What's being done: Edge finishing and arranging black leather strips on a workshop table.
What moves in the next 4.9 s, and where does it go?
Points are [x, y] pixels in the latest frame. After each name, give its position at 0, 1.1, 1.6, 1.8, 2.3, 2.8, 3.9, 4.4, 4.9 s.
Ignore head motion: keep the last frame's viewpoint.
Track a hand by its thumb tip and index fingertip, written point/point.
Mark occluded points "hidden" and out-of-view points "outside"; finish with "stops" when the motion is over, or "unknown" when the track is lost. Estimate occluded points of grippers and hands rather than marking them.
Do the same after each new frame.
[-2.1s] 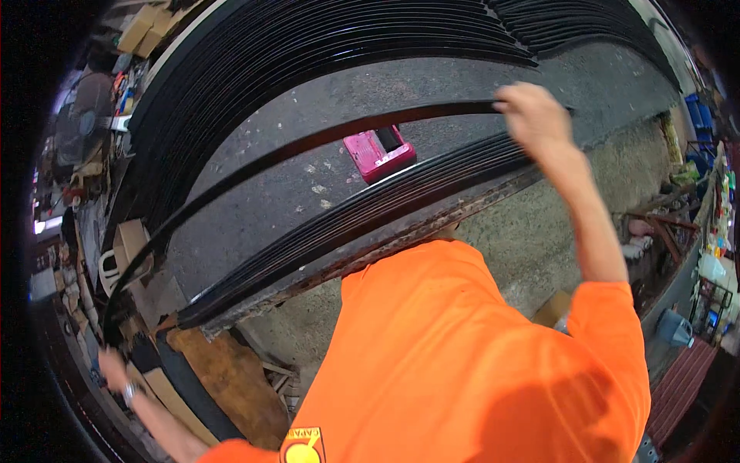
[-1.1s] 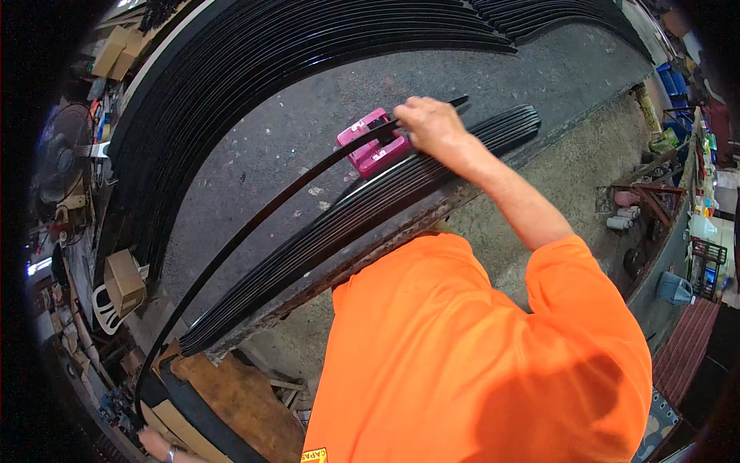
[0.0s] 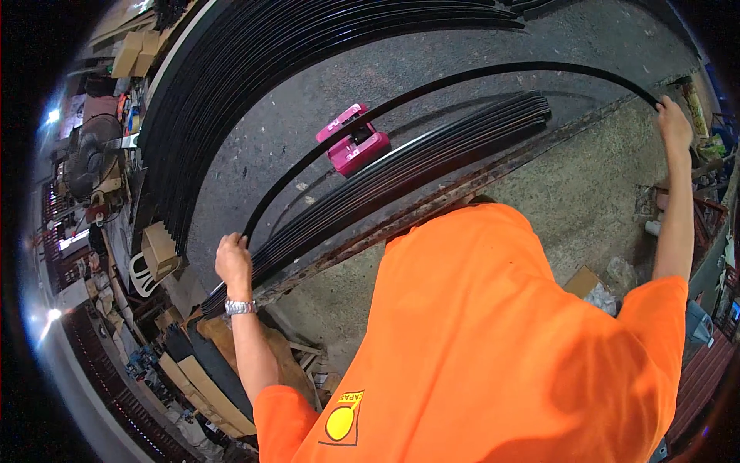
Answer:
long black leather strip: [465, 76] [607, 104] [579, 72] [578, 68] [515, 34] [346, 83] [343, 93] stops
left hand: [242, 234]/[240, 235] [372, 41]/[371, 40] [241, 68]/[241, 61] [212, 92]/[214, 86] [170, 137]/[168, 134] [150, 220]/[154, 217] [230, 236]/[225, 236] [264, 221]/[240, 222] [261, 230]/[239, 229]

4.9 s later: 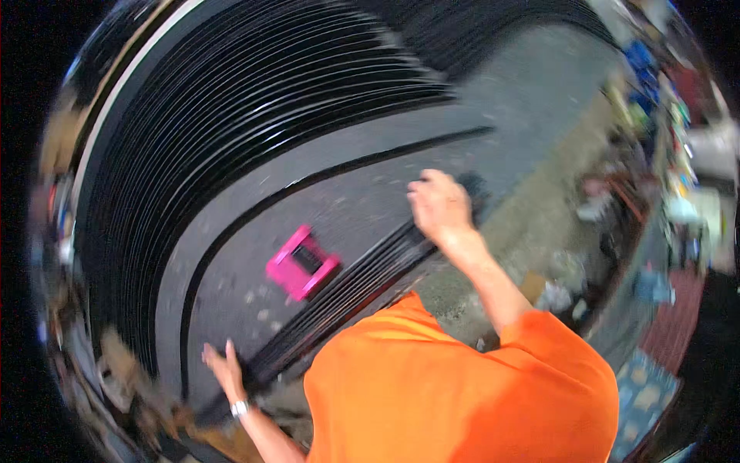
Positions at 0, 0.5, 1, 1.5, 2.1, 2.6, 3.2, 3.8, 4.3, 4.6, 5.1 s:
long black leather strip: [277, 196] [277, 196] [277, 196] [232, 234] [236, 225] [241, 207] [230, 215] [228, 222] [234, 224] stops
left hand: [229, 343]/[206, 344] [238, 328]/[211, 336] [224, 351]/[213, 344] [194, 371]/[179, 365] [194, 370]/[189, 367] [192, 369]/[187, 366] [183, 377]/[178, 372] [186, 376]/[182, 373] [189, 381]/[185, 376] [190, 381]/[186, 377] unknown
right hand: [416, 194]/[418, 186] [430, 174]/[428, 160] [273, 288]/[253, 269] [258, 291]/[244, 270] [253, 298]/[235, 278] [246, 307]/[230, 290] [244, 303]/[228, 290] [211, 329]/[190, 316] [204, 323]/[183, 305] [202, 322]/[183, 303] [199, 336]/[178, 321]

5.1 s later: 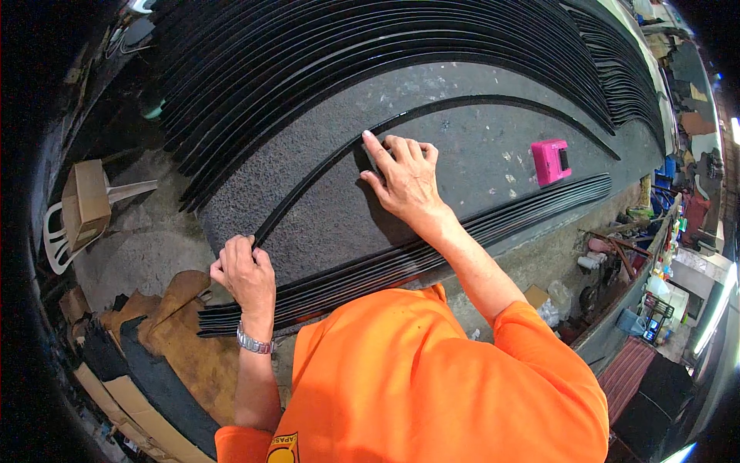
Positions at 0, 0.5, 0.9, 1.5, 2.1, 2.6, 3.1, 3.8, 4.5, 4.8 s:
right hand: [368, 174]/[369, 134] [378, 161]/[378, 127] [383, 156]/[388, 120] [368, 174]/[368, 135] [357, 182]/[351, 149] [529, 171]/[531, 147] [563, 178]/[563, 158] [375, 175]/[363, 146] [385, 162]/[370, 136] [388, 158]/[374, 130]

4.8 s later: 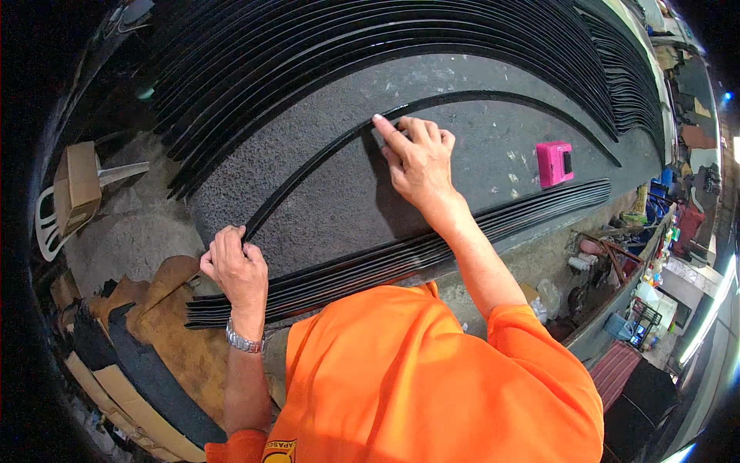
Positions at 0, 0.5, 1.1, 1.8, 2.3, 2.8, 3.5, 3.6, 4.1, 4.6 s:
long black leather strip: [476, 95] [477, 95] [477, 95] [464, 96] [460, 97] [470, 94] [476, 91] [487, 96] [468, 99] [455, 99]
right hand: [391, 149]/[379, 120] [401, 146]/[395, 112] [390, 152]/[392, 115] [347, 191]/[331, 156] [340, 195]/[322, 163] [445, 163]/[438, 134] [564, 176]/[565, 155] [563, 175]/[568, 156] [347, 192]/[336, 157] [330, 202]/[311, 172]

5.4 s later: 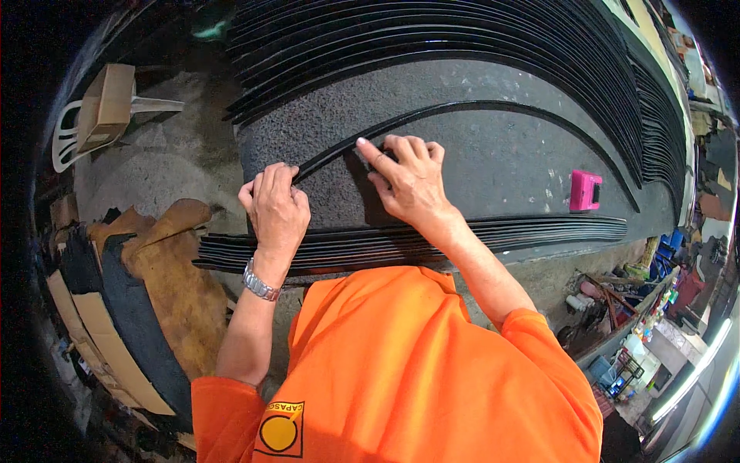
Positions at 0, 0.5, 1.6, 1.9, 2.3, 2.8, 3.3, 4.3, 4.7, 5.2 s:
left hand: [290, 188]/[293, 170] [292, 187]/[293, 170] [283, 193]/[278, 182] [283, 193]/[279, 182] [285, 194]/[280, 182] [285, 193]/[280, 180] [284, 194]/[280, 182] [280, 195]/[277, 181] [279, 194]/[276, 181] [278, 192]/[272, 178]
right hand: [378, 175]/[364, 145] [367, 183]/[356, 144] [333, 202]/[319, 163] [323, 211]/[307, 173] [321, 212]/[303, 179] [318, 212]/[301, 180] [367, 179]/[372, 135] [382, 165]/[391, 124] [407, 151]/[420, 113] [460, 137]/[489, 109]

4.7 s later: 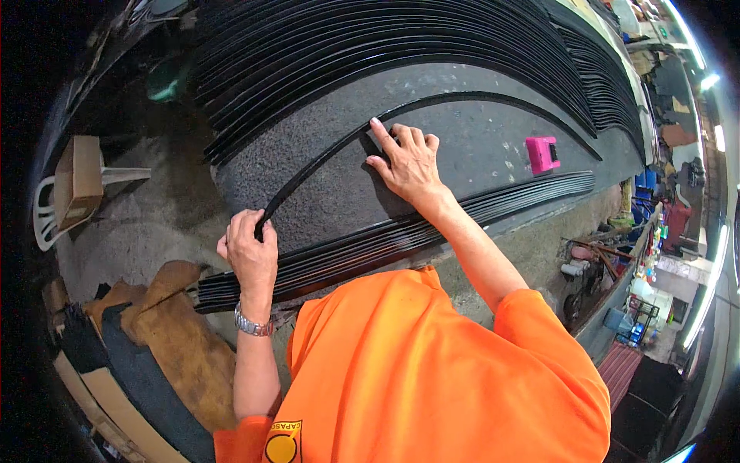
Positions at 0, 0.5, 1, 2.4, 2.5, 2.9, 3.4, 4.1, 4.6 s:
long black leather strip: [465, 96] [468, 95] [467, 96] [491, 96] stops
left hand: [265, 223]/[260, 212] [264, 223]/[255, 210] [246, 194]/[237, 187] [314, 206]/[276, 198] [316, 198]/[274, 198] [370, 180]/[324, 187] [376, 187]/[342, 188] [400, 172]/[382, 161] [462, 138]/[455, 124]
right hand: [372, 159]/[376, 122] [417, 136]/[436, 105] [398, 128]/[423, 92] [436, 198]/[446, 188] [475, 204]/[487, 192] [540, 242]/[548, 233] [561, 189]/[568, 180] [549, 154]/[553, 144] [550, 157]/[554, 147]

